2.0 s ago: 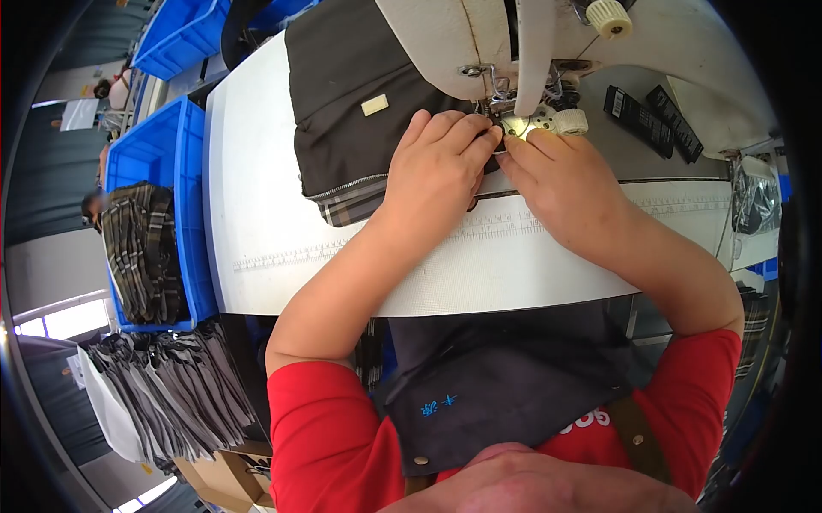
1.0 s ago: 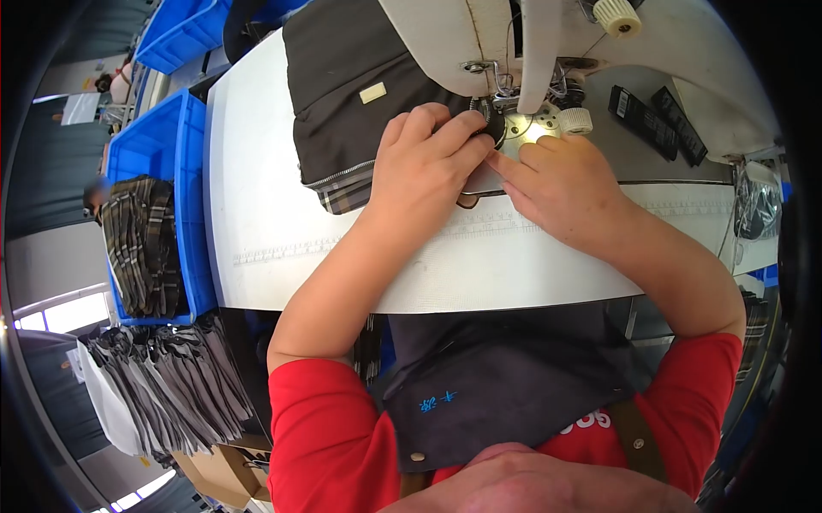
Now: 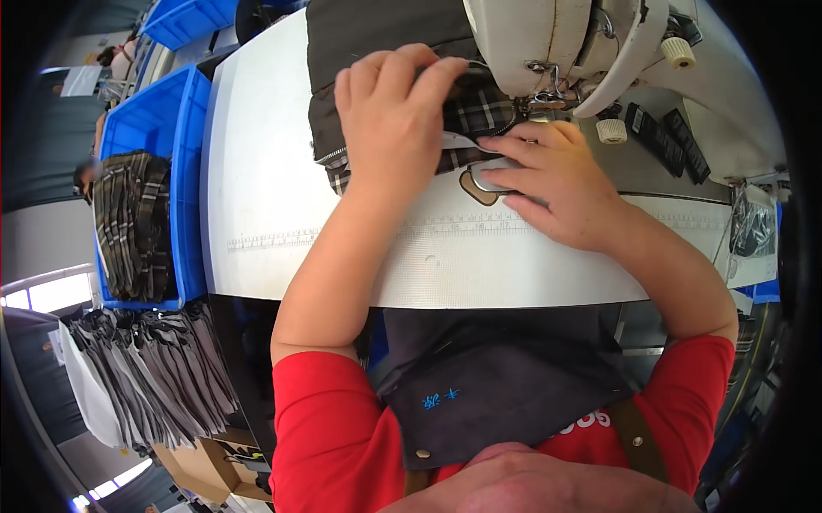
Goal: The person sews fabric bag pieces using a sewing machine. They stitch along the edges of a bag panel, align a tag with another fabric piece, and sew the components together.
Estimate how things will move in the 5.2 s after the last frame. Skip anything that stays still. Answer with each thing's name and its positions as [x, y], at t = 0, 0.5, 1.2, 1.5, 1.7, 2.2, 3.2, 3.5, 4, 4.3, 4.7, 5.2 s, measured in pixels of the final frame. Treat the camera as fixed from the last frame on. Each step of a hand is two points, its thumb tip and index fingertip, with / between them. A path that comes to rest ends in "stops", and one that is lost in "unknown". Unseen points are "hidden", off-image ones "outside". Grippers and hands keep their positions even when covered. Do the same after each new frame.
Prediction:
dark bag panel with zipper and plaid lining: [380, 51] [386, 54] [393, 53] [396, 55] [395, 54] [398, 54] [395, 58] [394, 58] [379, 70] [377, 72] [376, 72] [371, 79]
left hand: [427, 87]/[450, 67] [414, 129]/[413, 108] [485, 164]/[516, 130] [495, 165]/[512, 138] [498, 162]/[507, 132] [489, 138]/[506, 125] [490, 150]/[523, 136] [490, 151]/[524, 136] [490, 151]/[519, 129] [488, 148]/[517, 128] [478, 149]/[523, 131] [484, 145]/[517, 124]
right hand: [513, 197]/[490, 170] [513, 207]/[488, 178] [520, 221]/[510, 198] [555, 179]/[540, 163] [555, 177]/[534, 155] [552, 164]/[541, 147] [544, 181]/[528, 158] [545, 185]/[527, 163] [544, 174]/[525, 155] [544, 170]/[524, 151] [540, 170]/[516, 151] [545, 172]/[517, 143]

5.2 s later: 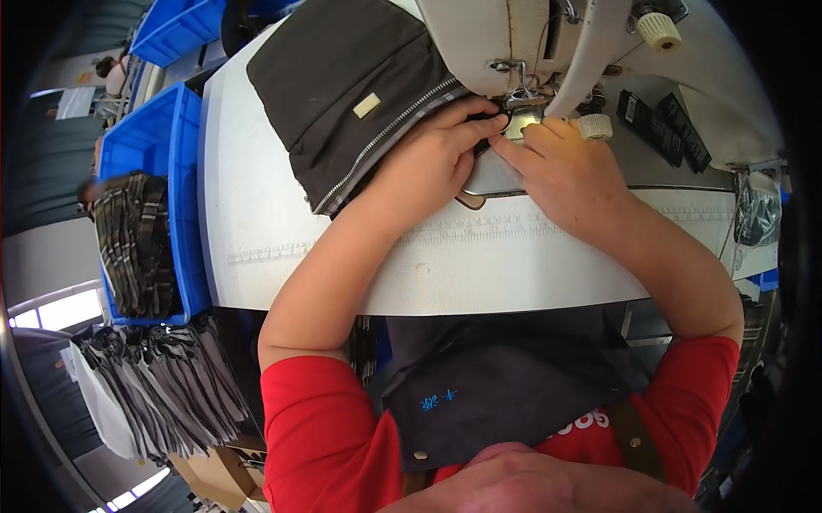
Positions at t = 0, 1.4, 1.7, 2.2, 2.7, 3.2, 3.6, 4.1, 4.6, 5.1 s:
dark bag panel with zipper and plaid lining: [347, 90] [333, 141] [327, 170] [355, 194] [355, 192] [361, 203] [359, 193] stops
left hand: [467, 147]/[501, 123] [488, 164]/[508, 119] [478, 199]/[482, 137] [495, 209]/[502, 148] [487, 193]/[504, 155] [491, 191]/[512, 157] [493, 167]/[511, 133] [499, 271]/[509, 213] [489, 275]/[510, 213] [500, 268]/[519, 212]
right hand: [534, 170]/[503, 142] [531, 171]/[518, 155] [537, 171]/[522, 158] [537, 188]/[522, 170] [537, 204]/[517, 183] [540, 208]/[525, 188] [539, 197]/[521, 171] [531, 288]/[537, 255] [531, 280]/[523, 251] [538, 283]/[532, 255]

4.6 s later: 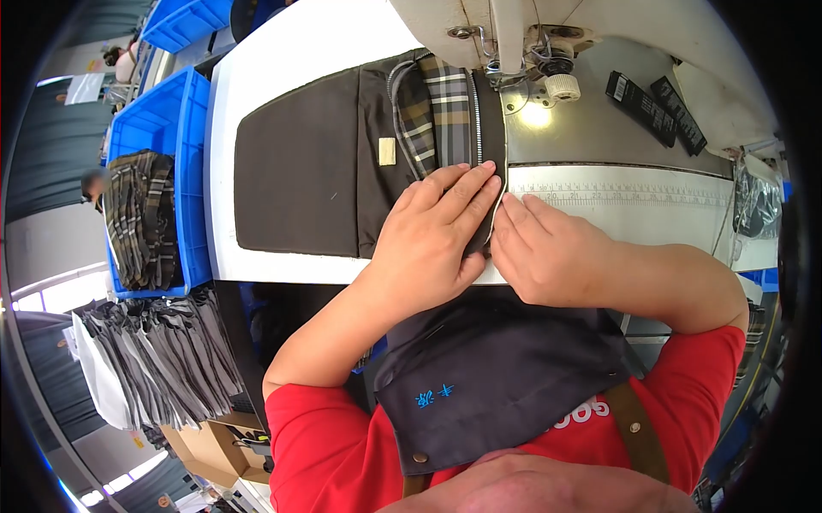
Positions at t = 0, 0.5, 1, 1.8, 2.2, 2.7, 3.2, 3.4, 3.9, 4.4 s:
dark bag panel with zipper and plaid lining: [355, 163] [356, 164] [353, 138] [352, 107] [355, 107] [348, 95] stops
left hand: [474, 245]/[494, 183] [485, 238]/[503, 182] [481, 199]/[499, 141] [475, 160]/[495, 124] [479, 163]/[501, 128] [472, 129]/[493, 98] [474, 140]/[479, 128] [474, 143]/[481, 126] [461, 158]/[484, 130] [464, 138]/[485, 111]
right hand: [516, 252]/[507, 221] [524, 255]/[517, 226] [521, 214]/[515, 195] [525, 191]/[514, 161] [527, 196]/[515, 168] [522, 159]/[505, 137] [523, 172]/[499, 145] [523, 172]/[500, 147] [528, 166]/[505, 137] [525, 148]/[502, 116]

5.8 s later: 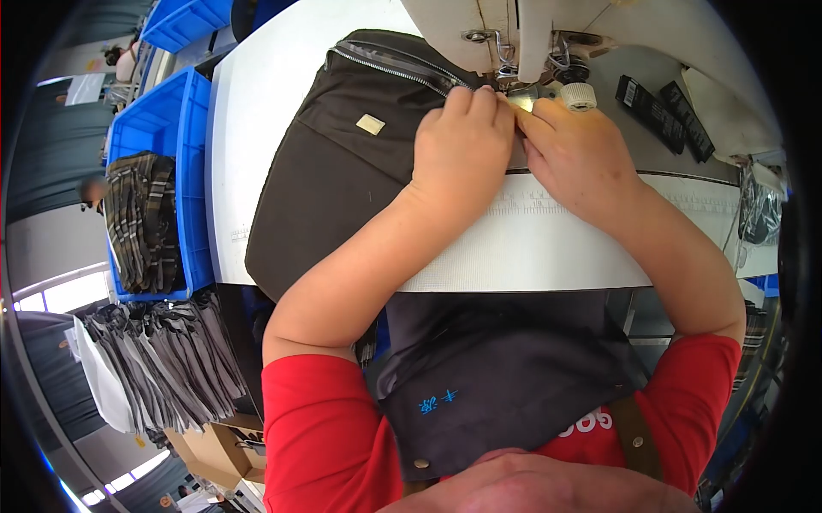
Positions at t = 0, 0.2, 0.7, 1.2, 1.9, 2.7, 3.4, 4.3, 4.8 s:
dark bag panel with zipper and plaid lining: [362, 167] [372, 183] [407, 188] [416, 187] [426, 205] [428, 202] [429, 198] [438, 207] [435, 205]
left hand: [489, 132]/[496, 102] [501, 128]/[504, 106] [474, 135]/[506, 123] [458, 127]/[484, 113] [479, 139]/[507, 125] [489, 135]/[511, 109] [487, 127]/[500, 110] [485, 157]/[487, 147] [477, 143]/[467, 146]
right hand: [535, 142]/[529, 130] [539, 139]/[527, 121] [541, 142]/[529, 119] [525, 173]/[522, 147] [541, 216]/[541, 213] [547, 145]/[527, 115] [536, 138]/[515, 108] [550, 127]/[543, 113] [525, 152]/[524, 137]

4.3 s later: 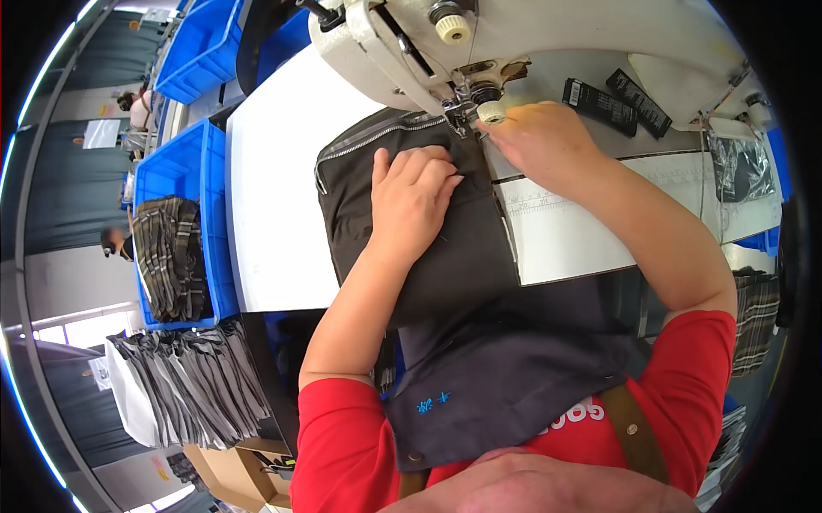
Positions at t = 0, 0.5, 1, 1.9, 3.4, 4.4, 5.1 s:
dark bag panel with zipper and plaid lining: [417, 224] [414, 223] [411, 216] [409, 214] [397, 199] [395, 198] [390, 198]
left hand: [452, 178]/[449, 169] [441, 168]/[433, 170] [422, 156]/[420, 163] [444, 175]/[462, 151] [438, 160]/[455, 141] [448, 158]/[449, 150] [443, 163]/[449, 148]
right hand: [505, 142]/[498, 131] [485, 168]/[481, 155] [493, 205]/[497, 194] [498, 188]/[493, 177] [493, 204]/[484, 197] [492, 178]/[482, 170] [483, 165]/[476, 158]

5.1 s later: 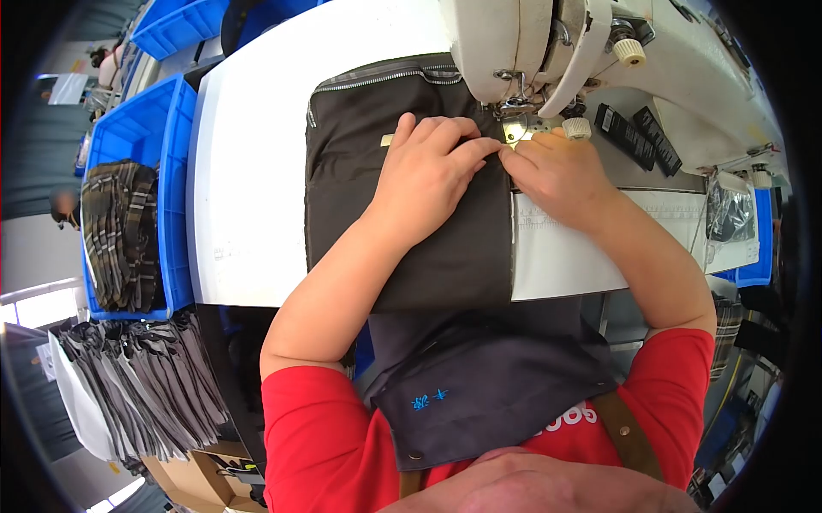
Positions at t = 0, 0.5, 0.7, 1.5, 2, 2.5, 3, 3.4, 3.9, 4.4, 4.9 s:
dark bag panel with zipper and plaid lining: [408, 190] [413, 192] [414, 195] [414, 189] [412, 185] [416, 184] [415, 185] [417, 183] stops
left hand: [476, 161]/[488, 146] [479, 170]/[504, 142] [480, 171]/[500, 141] [479, 152]/[494, 128] [478, 143]/[489, 121] [473, 151]/[486, 123] [477, 158]/[499, 136] [477, 148]/[494, 124] [475, 136]/[488, 111] [482, 184]/[498, 161] [485, 191]/[502, 163]
right hand: [517, 171]/[513, 163] [531, 183]/[516, 163] [531, 180]/[509, 154] [528, 168]/[507, 142] [527, 158]/[506, 131] [523, 172]/[510, 154] [528, 173]/[513, 153] [528, 164]/[506, 136] [531, 160]/[511, 135] [520, 202]/[507, 188] [520, 218]/[510, 183]

